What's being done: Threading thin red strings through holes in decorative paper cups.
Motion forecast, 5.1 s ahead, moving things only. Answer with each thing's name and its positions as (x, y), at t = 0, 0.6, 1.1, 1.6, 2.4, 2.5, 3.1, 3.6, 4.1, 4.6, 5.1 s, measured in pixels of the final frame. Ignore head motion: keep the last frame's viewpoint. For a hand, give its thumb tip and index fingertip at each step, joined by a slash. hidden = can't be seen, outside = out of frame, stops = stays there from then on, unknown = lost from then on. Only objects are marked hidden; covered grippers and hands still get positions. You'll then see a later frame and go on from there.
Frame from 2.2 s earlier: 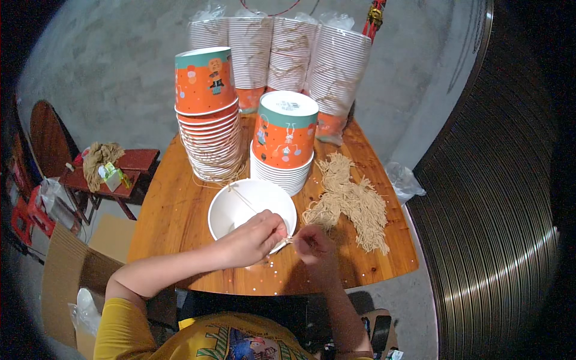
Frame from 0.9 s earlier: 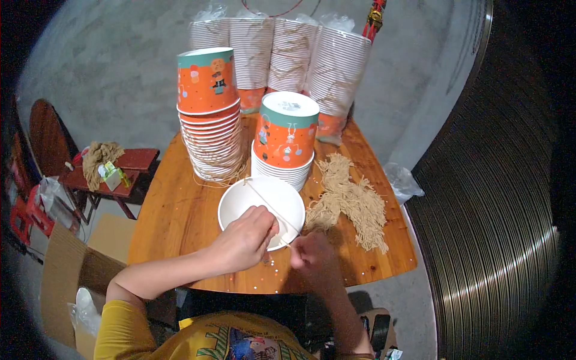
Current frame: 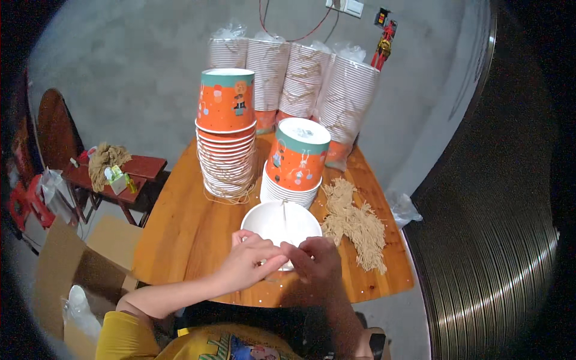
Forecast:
orange and teal paper cup: (281, 232) (223, 261) (214, 55) (228, 96) stops
thin tan string: (285, 220) (262, 225) (259, 75) hidden hidden hidden hidden hidden hidden hidden hidden
left hand: (283, 261)/(284, 260) (241, 219)/(242, 216) (86, 102)/(97, 88) (192, 153)/(198, 153) (337, 212)/(337, 212) (338, 217)/(337, 215) (341, 210)/(341, 209) (342, 212)/(345, 213) (348, 209)/(346, 209) (344, 209)/(343, 212) (346, 219)/(349, 214)
right hand: (293, 257)/(287, 248) (273, 241)/(270, 232) (238, 88)/(237, 95) (246, 144)/(246, 141) (349, 218)/(349, 218) (350, 216)/(349, 218) (350, 218)/(350, 218) (347, 219)/(347, 220) (351, 224)/(352, 225) (363, 224)/(361, 227) (369, 205)/(367, 200)

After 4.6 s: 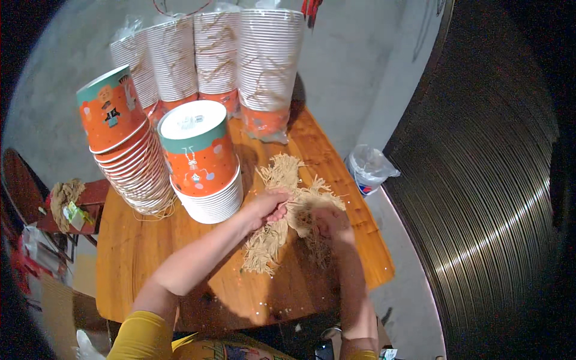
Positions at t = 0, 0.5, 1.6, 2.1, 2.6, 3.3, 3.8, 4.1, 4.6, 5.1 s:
orange and teal paper cup: (199, 148) (199, 148) (199, 148) (200, 146) (167, 89) (148, 243) (150, 247) (150, 247) (150, 247) (152, 242)
thin tan string: (292, 206) (295, 199) (177, 288) hidden hidden hidden (204, 299) (202, 309) (168, 316) (185, 277)
left hand: (290, 196)/(289, 200) (290, 211)/(296, 203) (179, 275)/(184, 274) (181, 220)/(176, 191) (139, 161)/(143, 139) (173, 276)/(165, 271) (157, 319)/(159, 304) (147, 330)/(148, 322) (163, 322)/(157, 316) (165, 280)/(170, 265)
right hand: (314, 214)/(312, 218) (319, 187)/(317, 179) (253, 226)/(253, 200) (213, 140)/(221, 124) (210, 111)/(245, 82) (226, 294)/(225, 288) (162, 314)/(161, 309) (153, 325)/(151, 322) (172, 316)/(173, 313) (187, 278)/(192, 279)

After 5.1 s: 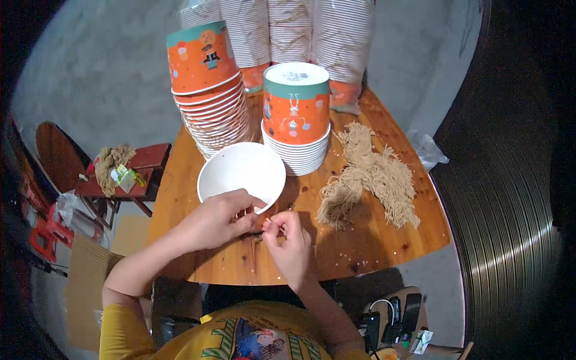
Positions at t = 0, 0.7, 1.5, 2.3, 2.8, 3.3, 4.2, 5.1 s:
thin tan string: (269, 221) (268, 215) (270, 214) (270, 208) (270, 201) (293, 188) (281, 195) (283, 194)
left hand: (252, 221)/(259, 206) (261, 206)/(264, 207) (262, 209)/(266, 210) (259, 181)/(262, 186) (277, 197)/(282, 197) (281, 200)/(283, 204) (276, 199)/(284, 181) (276, 203)/(289, 176)
right hand: (270, 223)/(277, 224) (269, 215)/(274, 214) (266, 216)/(274, 213) (284, 210)/(286, 204) (280, 196)/(276, 191) (294, 189)/(296, 184) (289, 200)/(290, 197) (291, 194)/(296, 195)

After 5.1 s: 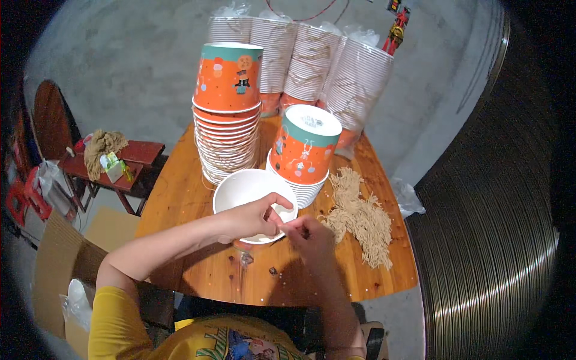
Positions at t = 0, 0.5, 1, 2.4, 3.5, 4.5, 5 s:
orange and teal paper cup: (255, 206) (261, 204) (259, 197) (264, 196) (261, 201) (262, 202) (265, 204)
left hand: (274, 233)/(288, 210) (275, 237)/(291, 218) (281, 224)/(299, 195) (269, 222)/(267, 219) (273, 226)/(276, 207) (274, 223)/(275, 207) (275, 224)/(280, 209)
right hand: (287, 227)/(290, 228) (286, 224)/(288, 226) (286, 224)/(286, 226) (275, 228)/(277, 225) (280, 229)/(284, 225) (283, 222)/(280, 224) (286, 223)/(284, 227)

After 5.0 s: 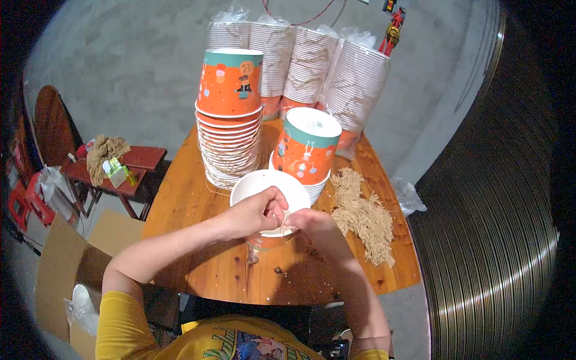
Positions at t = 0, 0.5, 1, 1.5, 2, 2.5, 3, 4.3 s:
orange and teal paper cup: (270, 205) (273, 205) (273, 206) (272, 206) (273, 206) (274, 205) (279, 216) (282, 222)
thin tan string: (283, 226) (290, 225) (291, 229) (294, 230) (293, 231) (287, 231) (286, 225) hidden
left hand: (280, 224)/(284, 210) (283, 230)/(291, 213) (284, 229)/(285, 225) (283, 231)/(282, 227) (282, 229)/(282, 226) (277, 220)/(276, 218) (277, 223)/(277, 220) (259, 257)/(264, 251)
right hand: (290, 222)/(289, 227) (292, 223)/(293, 225) (299, 225)/(298, 231) (306, 223)/(304, 227) (302, 225)/(302, 227) (303, 238)/(304, 239) (298, 212)/(296, 211) (288, 200)/(292, 200)

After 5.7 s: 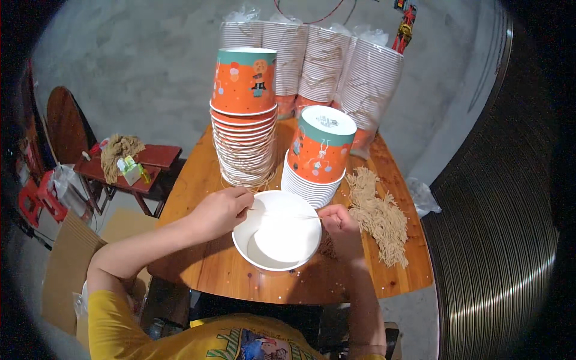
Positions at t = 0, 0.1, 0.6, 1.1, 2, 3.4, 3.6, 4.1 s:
orange and teal paper cup: (276, 229) (278, 230) (276, 228) (271, 217) (277, 214) hidden (279, 213) (278, 213)
thin tan string: (286, 214) (289, 216) (290, 216) (303, 220) (270, 207) (304, 222) stops
left hand: (245, 211)/(245, 205) (246, 210)/(245, 205) (245, 208)/(250, 199) (258, 200)/(267, 186) (313, 240)/(315, 234) unknown
right hand: (323, 217)/(321, 214) (327, 220)/(325, 216) (341, 224)/(336, 223) (370, 224)/(361, 220) (341, 236)/(346, 221) (298, 259)/(304, 258) (296, 257)/(302, 257) (293, 258)/(298, 256)

